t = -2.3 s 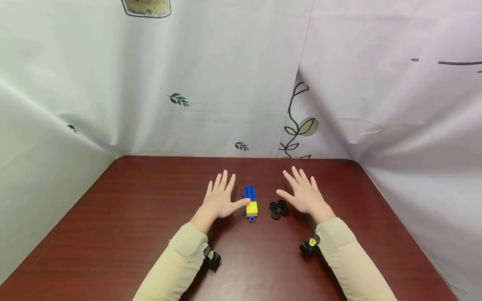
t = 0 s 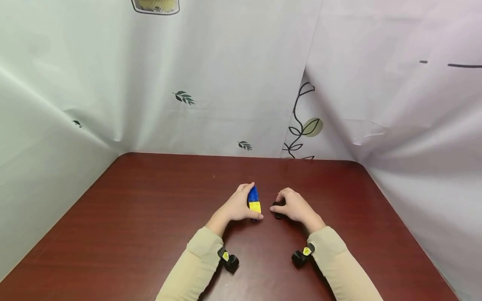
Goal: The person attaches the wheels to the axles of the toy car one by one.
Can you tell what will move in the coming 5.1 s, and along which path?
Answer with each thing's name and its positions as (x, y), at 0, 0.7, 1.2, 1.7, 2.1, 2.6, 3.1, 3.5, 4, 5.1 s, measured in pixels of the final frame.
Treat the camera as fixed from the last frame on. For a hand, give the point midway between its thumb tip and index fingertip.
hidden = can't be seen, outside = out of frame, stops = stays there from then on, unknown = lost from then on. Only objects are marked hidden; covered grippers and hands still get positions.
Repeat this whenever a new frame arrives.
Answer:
blue and yellow toy car body: (255, 202) (255, 202) (260, 201) (262, 198) (260, 197) (259, 195) (258, 193) (258, 194) (262, 193) (264, 194)
black toy wheel: (276, 205) (276, 195) (276, 189) (273, 189) (272, 188) (269, 189) (267, 191) (265, 194) (269, 197) (270, 198)
right hand: (272, 209) (270, 195) (272, 189) (272, 191) (271, 191) (269, 193) (265, 193) (264, 195) (263, 190) (264, 185)

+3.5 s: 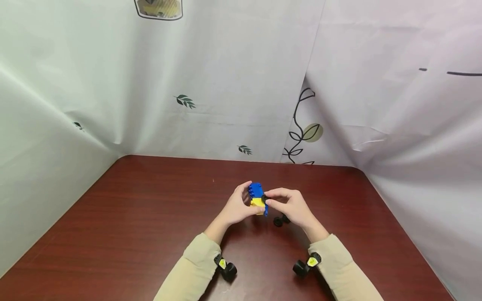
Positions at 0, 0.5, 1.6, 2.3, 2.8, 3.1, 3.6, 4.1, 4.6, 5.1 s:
black toy wheel: (265, 198) (269, 201) (270, 202) (269, 202) (267, 201) (268, 202) (269, 207) stops
left hand: (254, 195) (259, 195) (262, 196) (261, 196) (260, 195) (258, 196) (258, 201) stops
right hand: (264, 199) (263, 194) (265, 189) (264, 190) (263, 189) (265, 191) (273, 198) (273, 218) (275, 223) (273, 218)

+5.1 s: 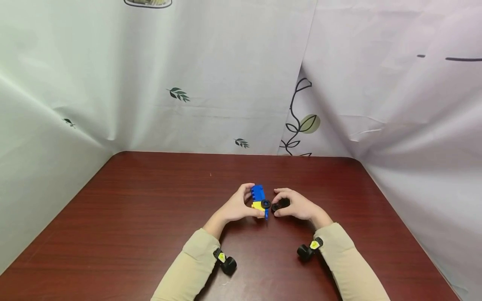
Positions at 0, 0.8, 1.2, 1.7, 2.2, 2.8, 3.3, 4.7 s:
blue and yellow toy car body: (259, 200) (259, 200) (259, 200) (259, 201) (261, 202) (263, 202) (266, 203) (271, 202)
black toy wheel: (266, 204) (266, 204) (266, 204) (267, 205) (268, 206) (269, 207) (272, 209) (278, 210)
black toy wheel: (275, 208) (277, 195) (276, 192) (278, 189) (276, 190) (275, 190) (274, 188) (274, 186)
right hand: (271, 212) (272, 195) (272, 193) (273, 191) (271, 191) (270, 191) (271, 190) (269, 180)

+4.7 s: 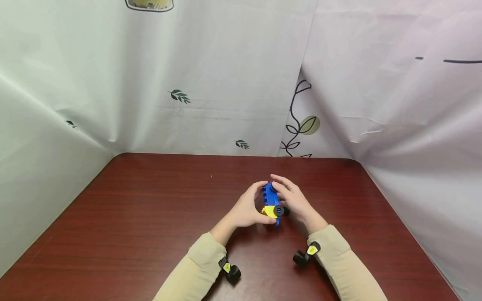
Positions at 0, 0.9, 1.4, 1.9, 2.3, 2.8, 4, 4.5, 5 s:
blue and yellow toy car body: (271, 203) (272, 202) (272, 201) (271, 197) (270, 196) (268, 196) (263, 190) stops
black toy wheel: (279, 211) (280, 210) (280, 209) (278, 207) (277, 207) (273, 212) (266, 204) hidden hidden
left hand: (269, 201) (270, 201) (270, 200) (267, 197) (267, 197) (264, 189) (257, 186) stops

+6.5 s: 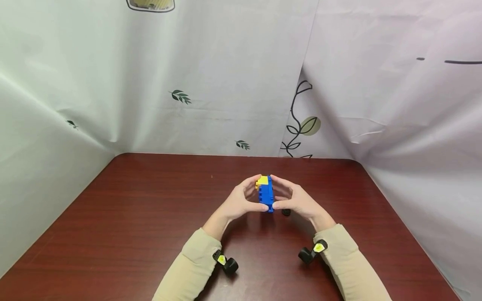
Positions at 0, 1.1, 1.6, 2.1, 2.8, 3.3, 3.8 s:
blue and yellow toy car body: (265, 192) (262, 202) (262, 204) (262, 205) (263, 204) (263, 202) (263, 200)
black toy wheel: (284, 203) (284, 203) (285, 202) (285, 200) (283, 194) (281, 190) (281, 190)
left hand: (261, 191) (258, 200) (258, 203) (259, 205) (259, 203) (259, 200) (260, 199)
right hand: (268, 191) (281, 195) (279, 201) (278, 203) (278, 197) (276, 191) (276, 192)

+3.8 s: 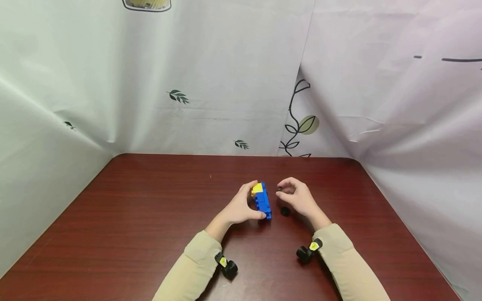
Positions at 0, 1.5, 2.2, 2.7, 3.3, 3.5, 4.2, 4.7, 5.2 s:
blue and yellow toy car body: (262, 200) (267, 204) (268, 204) (270, 205) stops
left hand: (259, 198) (263, 202) (264, 202) (267, 203) stops
right hand: (275, 191) (272, 191) (269, 190) (270, 186) (269, 182) (270, 183) (272, 181) stops

